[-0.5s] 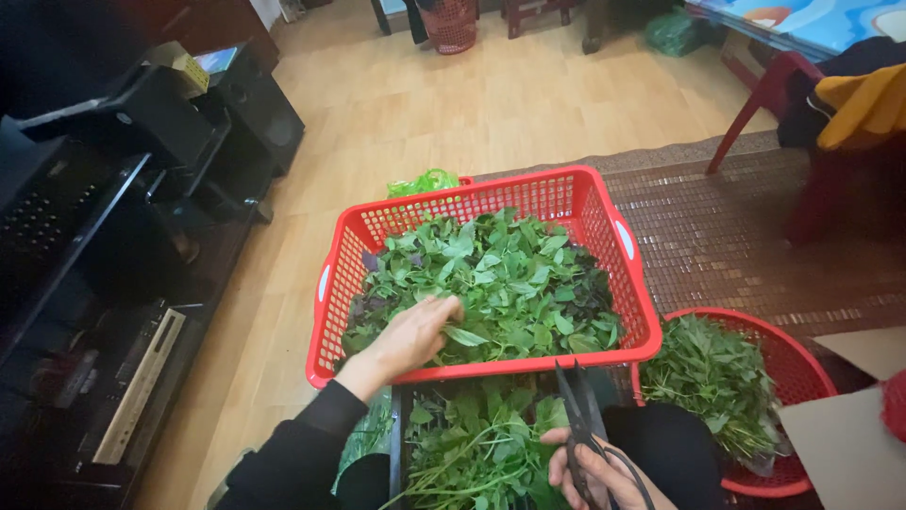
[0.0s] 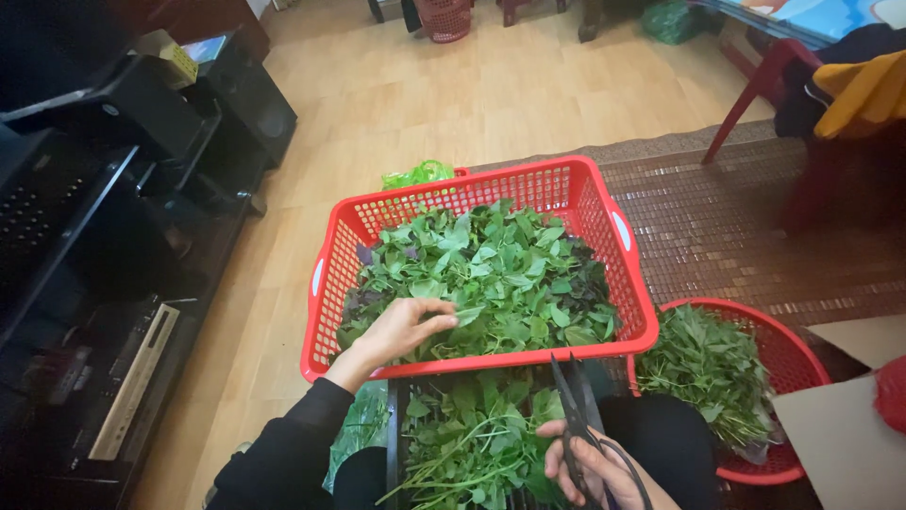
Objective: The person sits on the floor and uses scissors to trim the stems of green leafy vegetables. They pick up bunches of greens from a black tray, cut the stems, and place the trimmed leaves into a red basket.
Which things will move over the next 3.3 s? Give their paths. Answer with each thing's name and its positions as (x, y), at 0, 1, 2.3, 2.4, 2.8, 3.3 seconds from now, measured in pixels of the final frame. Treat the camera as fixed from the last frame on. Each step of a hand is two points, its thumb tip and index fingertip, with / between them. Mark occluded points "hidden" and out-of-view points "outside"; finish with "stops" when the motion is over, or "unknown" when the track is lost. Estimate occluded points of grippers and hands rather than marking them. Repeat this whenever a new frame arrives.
black scissors: (578, 415) (538, 406) (489, 298) (490, 302) (491, 307) (492, 321)
handful of trimmed green leaves: (466, 315) (442, 299) (438, 285) (433, 292) (410, 295) (410, 295)
left hand: (454, 324)/(456, 322) (430, 303)/(409, 283) (422, 318)/(398, 281) (406, 328)/(386, 281) (335, 346)/(319, 314) (303, 465)/(289, 443)
right hand: (574, 441)/(539, 432) (531, 435)/(511, 409) (474, 326)/(495, 313) (478, 336)/(498, 308) (506, 332)/(505, 299) (466, 295)/(469, 281)

